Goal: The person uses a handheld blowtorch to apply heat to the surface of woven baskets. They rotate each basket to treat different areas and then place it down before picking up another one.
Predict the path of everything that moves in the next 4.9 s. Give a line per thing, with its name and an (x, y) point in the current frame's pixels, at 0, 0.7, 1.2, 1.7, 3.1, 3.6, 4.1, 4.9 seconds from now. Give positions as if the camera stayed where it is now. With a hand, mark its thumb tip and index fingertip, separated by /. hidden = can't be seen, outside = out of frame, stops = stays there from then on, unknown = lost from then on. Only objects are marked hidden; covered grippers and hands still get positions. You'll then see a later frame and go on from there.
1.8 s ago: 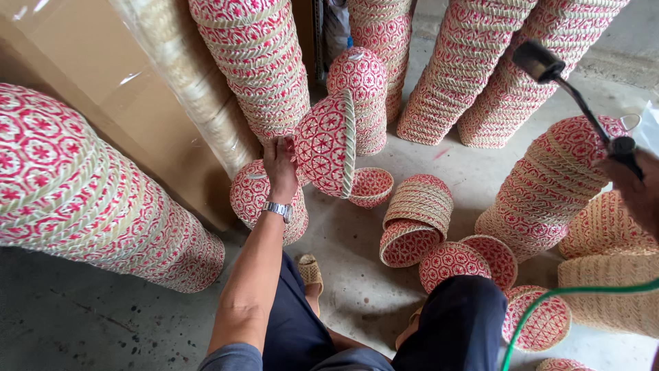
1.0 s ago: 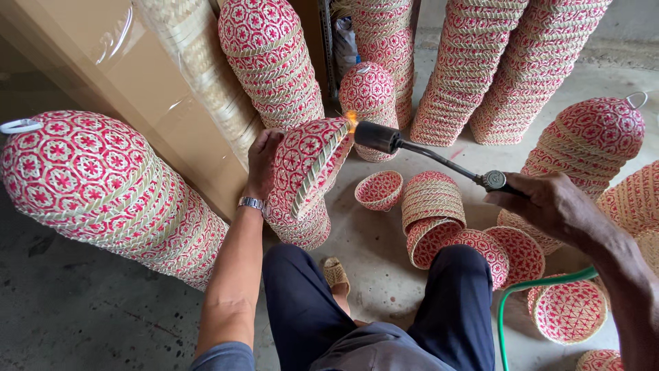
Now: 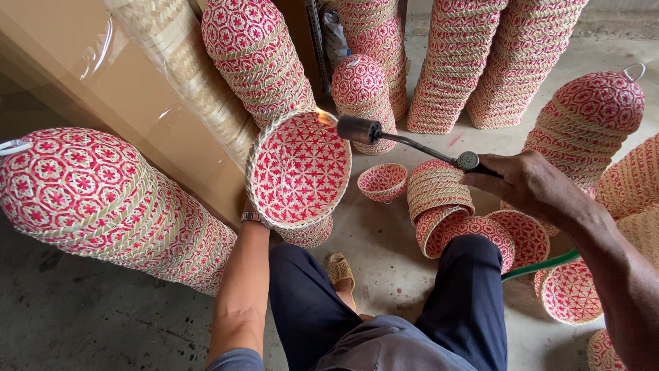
blowtorch with green hose: (427, 149) (422, 167) (428, 133) (437, 129) (387, 203) (393, 194) (389, 198) (407, 207)
red and cream woven basket: (300, 170) (299, 158) (338, 174) (374, 186) (345, 172) (326, 162) (323, 165) (310, 169)
left hand: (273, 155)/(282, 148) (278, 157)/(291, 148) (329, 175)/(340, 166) (359, 189)/(365, 180) (327, 209)/(323, 197) (321, 205)/(308, 191) (322, 211)/(305, 196) (308, 208)/(294, 198)
right hand: (471, 182)/(473, 174) (454, 197)/(456, 193) (426, 182)/(441, 191) (426, 178)/(439, 184) (410, 225)/(413, 224) (412, 221)/(418, 220) (407, 222)/(417, 223) (433, 231)/(445, 247)

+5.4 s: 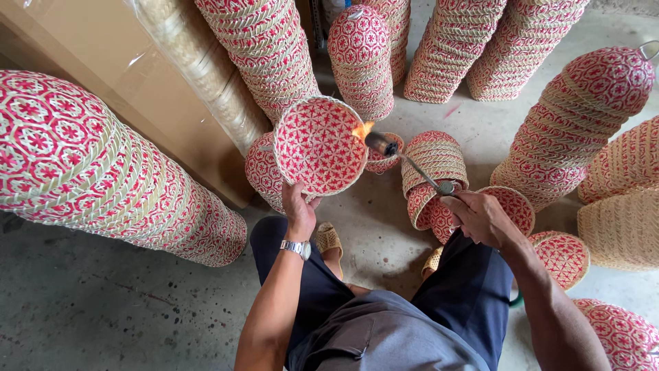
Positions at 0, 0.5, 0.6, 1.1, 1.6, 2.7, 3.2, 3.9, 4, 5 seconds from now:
blowtorch with green hose: (423, 173) (419, 167) (436, 179) (441, 168) (391, 174) (434, 144) (420, 174) (449, 175) (442, 180) (436, 167)
red and cream woven basket: (320, 145) (337, 146) (332, 143) (333, 153) (366, 152) (370, 177) (363, 165) (311, 147) (309, 143) (318, 145)
left hand: (301, 181)/(293, 168) (306, 173)/(307, 166) (296, 166)/(297, 162) (292, 148)/(291, 159) (324, 162)/(329, 156) (385, 216)/(381, 215) (345, 210)/(352, 204) (258, 169)/(273, 153) (261, 168)/(277, 152) (277, 159)/(285, 151)
right hand: (446, 197)/(458, 222) (441, 195)/(447, 211) (459, 203)/(468, 228) (468, 194)/(473, 221) (419, 200)/(420, 199) (445, 183)/(453, 195) (441, 203)/(446, 210) (481, 207)/(488, 228) (476, 209)/(483, 231) (471, 192)/(481, 214)

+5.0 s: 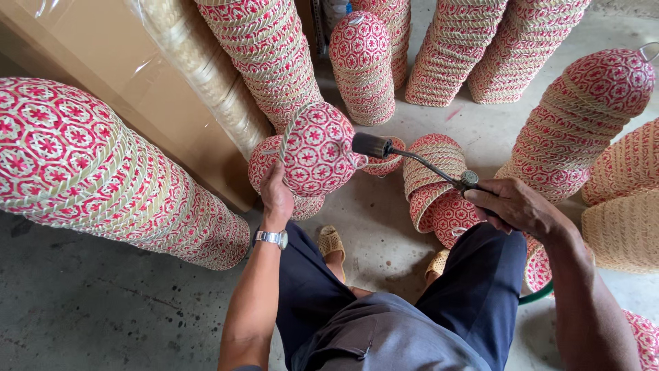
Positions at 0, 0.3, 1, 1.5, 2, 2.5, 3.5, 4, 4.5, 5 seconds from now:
blowtorch with green hose: (435, 169) (440, 165) (424, 187) (410, 192) (449, 173) (444, 153) (430, 170) (415, 124) (420, 132) (387, 184)
red and cream woven basket: (318, 149) (317, 152) (312, 151) (312, 154) (316, 147) (326, 162) (307, 139) (356, 156) (392, 191) (359, 168)
left hand: (278, 163)/(286, 155) (270, 164)/(280, 154) (287, 171)/(294, 159) (277, 165)/(287, 153) (271, 154)/(274, 149) (284, 159)/(292, 152) (322, 184)/(326, 175) (379, 209)/(379, 201) (351, 173)/(337, 152) (334, 200)/(325, 184)
right hand: (469, 194)/(479, 216) (470, 193)/(481, 214) (454, 213)/(465, 233) (443, 215)/(458, 234) (483, 201)/(490, 224) (478, 177)/(482, 198) (459, 194)/(472, 215) (412, 171)/(435, 177) (436, 174)/(449, 170) (411, 210)/(418, 210)

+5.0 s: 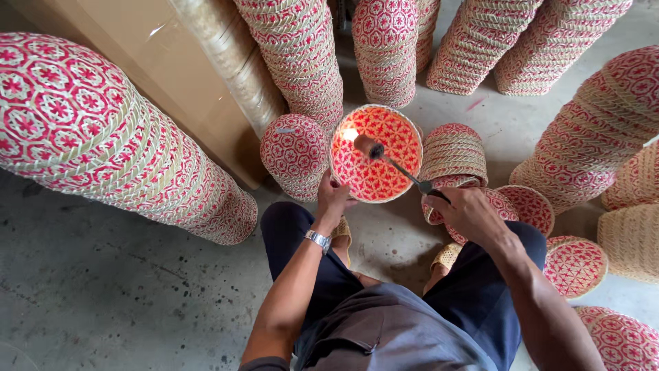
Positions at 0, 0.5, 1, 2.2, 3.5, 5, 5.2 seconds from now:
blowtorch with green hose: (406, 173) (387, 164) (423, 182) (435, 124) (412, 141) (469, 138) (443, 160)
red and cream woven basket: (376, 154) (360, 143) (325, 130) (406, 211) (388, 219) (355, 148) (307, 126)
left hand: (347, 185)/(340, 167) (345, 182)/(334, 171) (325, 168)/(309, 159) (391, 162)/(382, 137) (388, 162)/(371, 166) (314, 162)/(327, 152) (276, 145)/(286, 137)
right hand: (429, 203)/(436, 203) (412, 192)/(421, 195) (450, 215)/(451, 213) (450, 170)/(466, 158) (428, 193)/(445, 180) (445, 182)/(455, 176) (469, 202)/(476, 194)

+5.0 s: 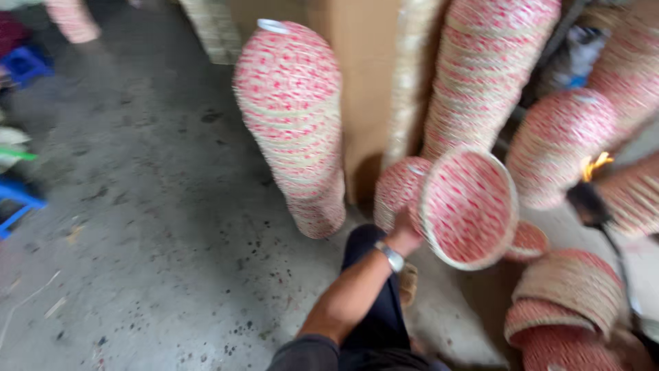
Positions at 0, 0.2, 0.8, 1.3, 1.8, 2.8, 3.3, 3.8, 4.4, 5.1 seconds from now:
blowtorch with green hose: (616, 258) (572, 265) (525, 254) (644, 301) outside outside (656, 280) (620, 264) (627, 294) (609, 268)
red and cream woven basket: (468, 208) (432, 169) (435, 196) (415, 148) (394, 172) (392, 178) stops
red and cream woven basket: (526, 242) (526, 242) (526, 242) (526, 242) (526, 242) (526, 242) (502, 216) (540, 171) (542, 187) (561, 233)
left hand: (424, 202)/(439, 200) (397, 172)/(408, 170) (399, 174)/(406, 173) (392, 128)/(388, 138) (394, 150)/(388, 154) (474, 240)/(461, 249) (459, 249)/(455, 243) (478, 216)/(473, 205) (470, 213)/(469, 198) (476, 226)/(480, 211)
right hand: (565, 288)/(578, 288) (589, 323)/(600, 320) (548, 310)/(552, 318) (640, 359)/(636, 367) outside outside (643, 321)/(656, 329) (638, 316)/(644, 312) (629, 362)/(635, 368) (614, 334)/(624, 328)

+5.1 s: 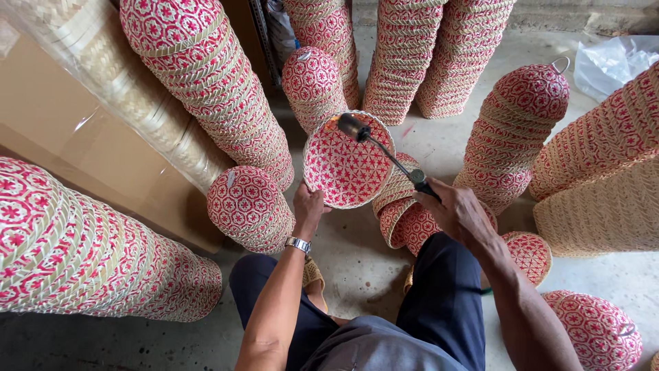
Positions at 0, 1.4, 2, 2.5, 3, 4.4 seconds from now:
blowtorch with green hose: (394, 160) (403, 127) (408, 151) (378, 186) (395, 193) (419, 177)
red and cream woven basket: (349, 160) (377, 187) (372, 207) (334, 157) (310, 148) (340, 177)
left hand: (318, 188)/(315, 174) (352, 221)/(338, 205) (315, 204)/(321, 199) (312, 192)/(306, 182) (302, 190)/(284, 182) (305, 191)/(310, 197)
right hand: (421, 199)/(425, 190) (412, 176)/(425, 169) (422, 195)/(429, 191) (397, 215)/(405, 209) (416, 225)/(420, 215) (429, 209)/(439, 211)

